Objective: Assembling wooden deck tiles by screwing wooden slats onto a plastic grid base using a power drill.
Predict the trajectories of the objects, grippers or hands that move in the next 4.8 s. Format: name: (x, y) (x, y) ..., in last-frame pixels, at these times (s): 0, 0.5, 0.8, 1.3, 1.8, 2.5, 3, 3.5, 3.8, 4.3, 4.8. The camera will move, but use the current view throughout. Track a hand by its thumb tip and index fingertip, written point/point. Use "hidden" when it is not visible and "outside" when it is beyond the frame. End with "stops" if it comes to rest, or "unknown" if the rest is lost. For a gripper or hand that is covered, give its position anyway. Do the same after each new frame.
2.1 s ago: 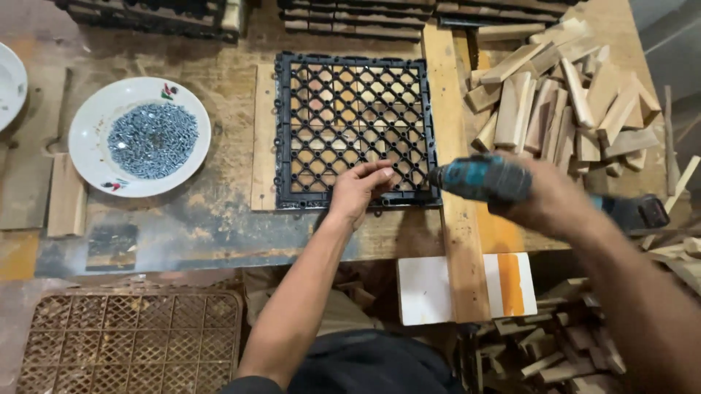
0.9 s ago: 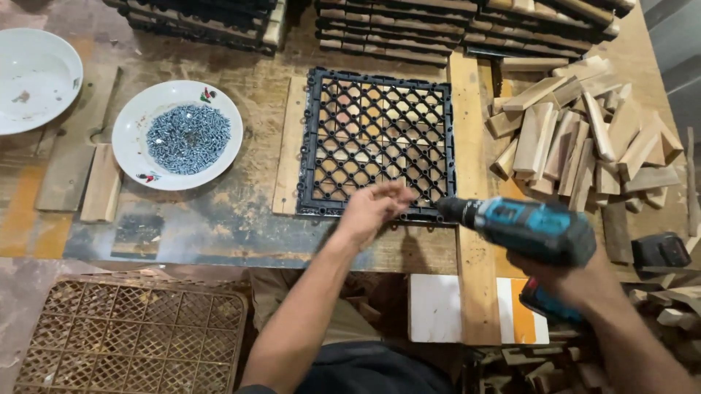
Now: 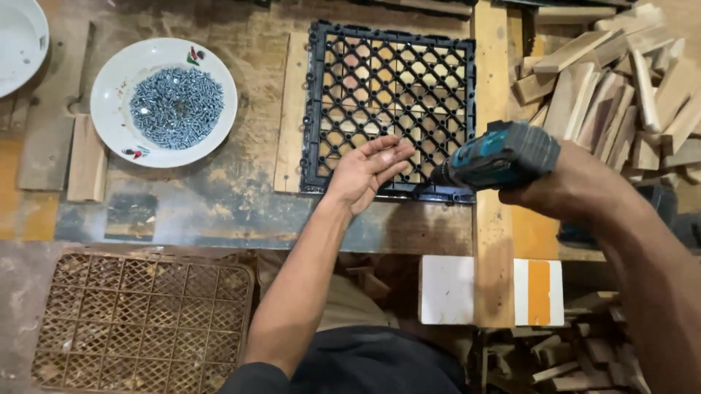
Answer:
teal and black cordless drill: (502, 160) (549, 208) (544, 228) (527, 231) (509, 247) (535, 195) (505, 183) (499, 190) (502, 188) (474, 140) (462, 169)
left hand: (390, 152)/(398, 142) (380, 154)/(391, 134) (398, 167)/(404, 140) (393, 151)/(398, 155) (398, 153)/(404, 161) (376, 178)/(384, 156) (366, 165)/(372, 156) (380, 171)/(381, 165) (393, 180)/(390, 170) (365, 157)/(375, 146) (357, 144)/(354, 142)
right hand: (506, 199)/(496, 171) (518, 244)/(535, 179) (500, 249)/(516, 188) (479, 246)/(493, 187) (485, 259)/(496, 203) (507, 229)/(520, 177) (491, 223)/(496, 173) (486, 225)/(489, 186) (490, 224)/(490, 197) (486, 181)/(476, 154) (472, 201)/(461, 174)

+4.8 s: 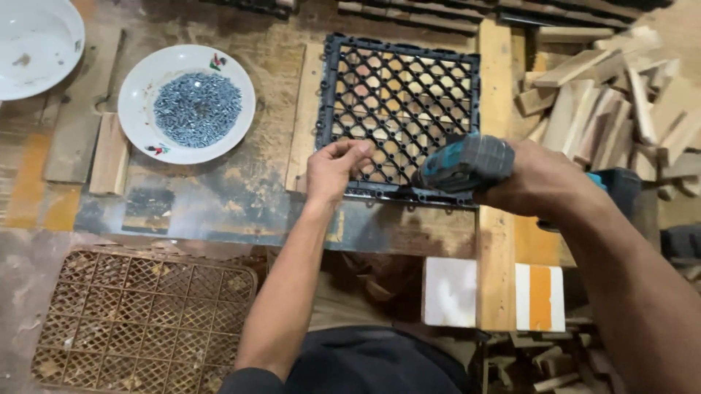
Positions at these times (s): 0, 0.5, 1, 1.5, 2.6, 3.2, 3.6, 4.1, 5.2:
teal and black cordless drill: (469, 166) (529, 206) (523, 214) (501, 229) (536, 209) (536, 216) (516, 215) (499, 231) (451, 149)
left hand: (369, 142)/(366, 141) (382, 159)/(387, 159) (382, 150)/(382, 176) (390, 161)/(396, 163) (386, 120)/(383, 123) (405, 135)/(400, 132) (379, 156)/(389, 154) (384, 157)/(390, 156) (345, 150)/(352, 142)
right hand: (479, 197)/(468, 172) (493, 228)/(511, 176) (485, 229)/(492, 177) (493, 237)/(490, 181) (502, 225)/(518, 186) (502, 240)/(516, 213) (481, 234)/(494, 211) (476, 238)/(487, 197) (452, 185)/(438, 146)

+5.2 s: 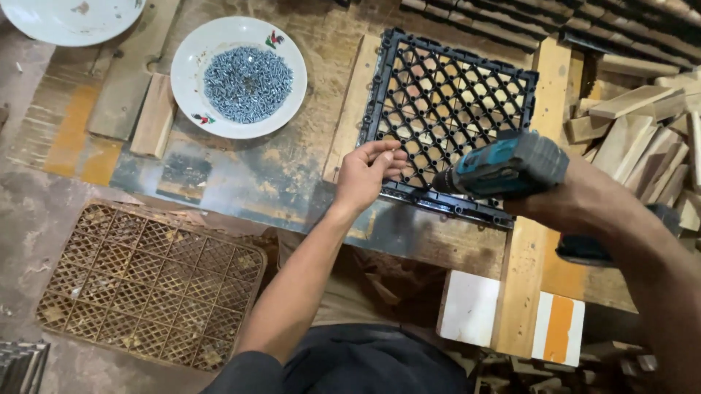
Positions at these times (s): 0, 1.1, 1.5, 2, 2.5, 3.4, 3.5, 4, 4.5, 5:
teal and black cordless drill: (507, 170) (531, 213) (506, 216) (478, 161) (446, 145) (428, 152) (426, 149) (506, 145) (498, 180) (495, 149)
left hand: (391, 152)/(398, 145) (396, 157)/(404, 166) (388, 168)/(398, 181) (363, 172)/(357, 165) (364, 173)/(356, 171) (263, 101)/(255, 93) (258, 93)/(256, 90) (280, 88)/(276, 80) (367, 129)/(379, 130) (361, 133)/(368, 143)
right hand: (504, 206)/(493, 164) (499, 241)/(505, 200) (497, 236)/(487, 182) (468, 208)/(468, 146) (458, 185)/(445, 152) (446, 181)/(428, 149) (444, 185)/(434, 153) (452, 195)/(454, 148) (435, 215)/(430, 154) (476, 185)/(472, 143)

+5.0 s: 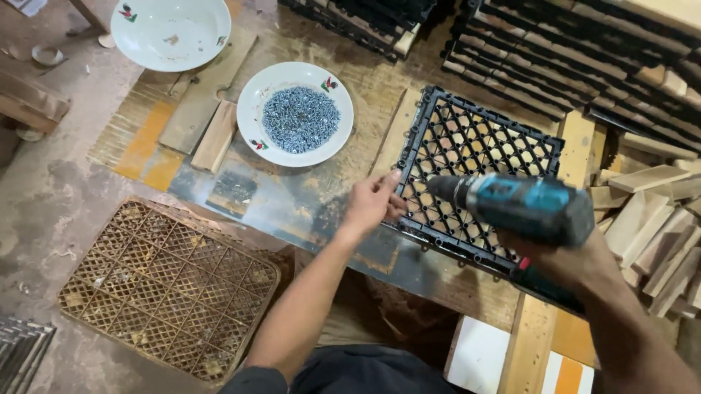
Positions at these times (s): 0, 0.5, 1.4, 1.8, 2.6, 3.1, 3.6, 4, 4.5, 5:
teal and black cordless drill: (524, 208) (486, 166) (464, 157) (532, 195) (534, 203) (529, 210) (519, 157) (491, 139) (472, 110) (485, 144)
left hand: (400, 175)/(403, 183) (411, 197)/(399, 167) (321, 122)/(318, 116) (298, 114)/(299, 108) (413, 154)/(415, 154) (417, 160)/(426, 166) (415, 175)/(414, 181) (405, 181)/(410, 173) (410, 180)/(411, 176) (409, 170)/(406, 173)
right hand: (503, 238)/(502, 200) (482, 203)/(479, 176) (467, 203)/(465, 175) (511, 227)/(518, 186) (502, 230)/(511, 219) (501, 224)/(498, 200) (500, 194)/(503, 172) (483, 178)/(484, 156) (481, 154)/(473, 128) (466, 184)/(484, 151)

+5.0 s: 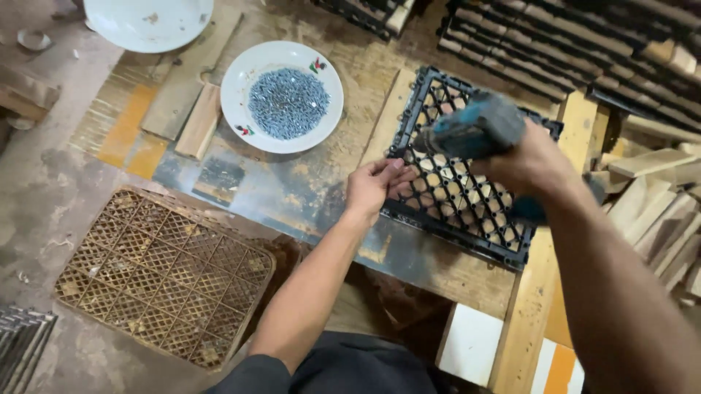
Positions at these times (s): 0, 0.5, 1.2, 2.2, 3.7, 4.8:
teal and black cordless drill: (475, 129) (532, 185) (517, 131) (465, 71) (535, 236) (514, 125)
left hand: (399, 158)/(398, 161) (413, 140)/(417, 147) (426, 163)/(434, 171) (401, 150)/(409, 143) (436, 145)/(446, 160) (459, 175)/(412, 124)
right hand: (456, 172)/(475, 136) (494, 212)/(505, 190) (499, 169)/(514, 125) (480, 118)/(469, 101) (487, 305)/(506, 274) (494, 156)/(508, 158)

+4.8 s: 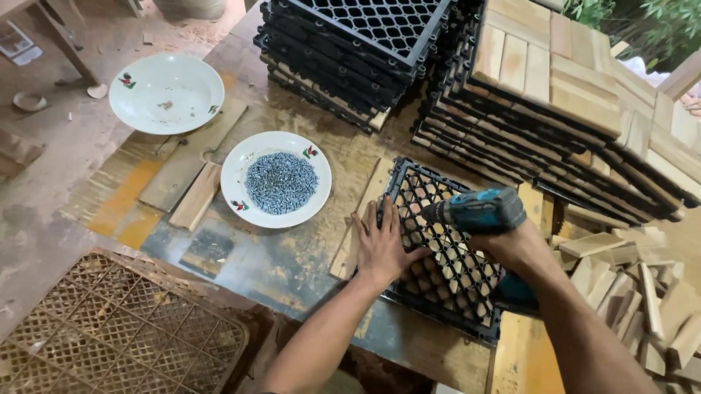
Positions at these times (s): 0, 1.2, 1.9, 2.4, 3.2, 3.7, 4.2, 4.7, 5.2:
teal and black cordless drill: (480, 212) (457, 175) (497, 205) (489, 217) (475, 201) (464, 189) (487, 194) (539, 258) (534, 261)
left hand: (436, 252)/(394, 204) (430, 251)/(401, 211) (417, 220)/(409, 202) (419, 224)/(409, 204) (417, 223)/(409, 203) (419, 222)/(408, 206) (415, 210)/(411, 209) (409, 202)/(404, 177) (435, 241)/(430, 241)
right hand: (466, 237)/(477, 240) (463, 216)/(468, 205) (489, 242)/(491, 217) (469, 244)/(482, 243) (465, 227)/(473, 211) (447, 216)/(461, 200) (477, 225)/(482, 184) (520, 284)/(528, 268) (518, 288)/(527, 265)

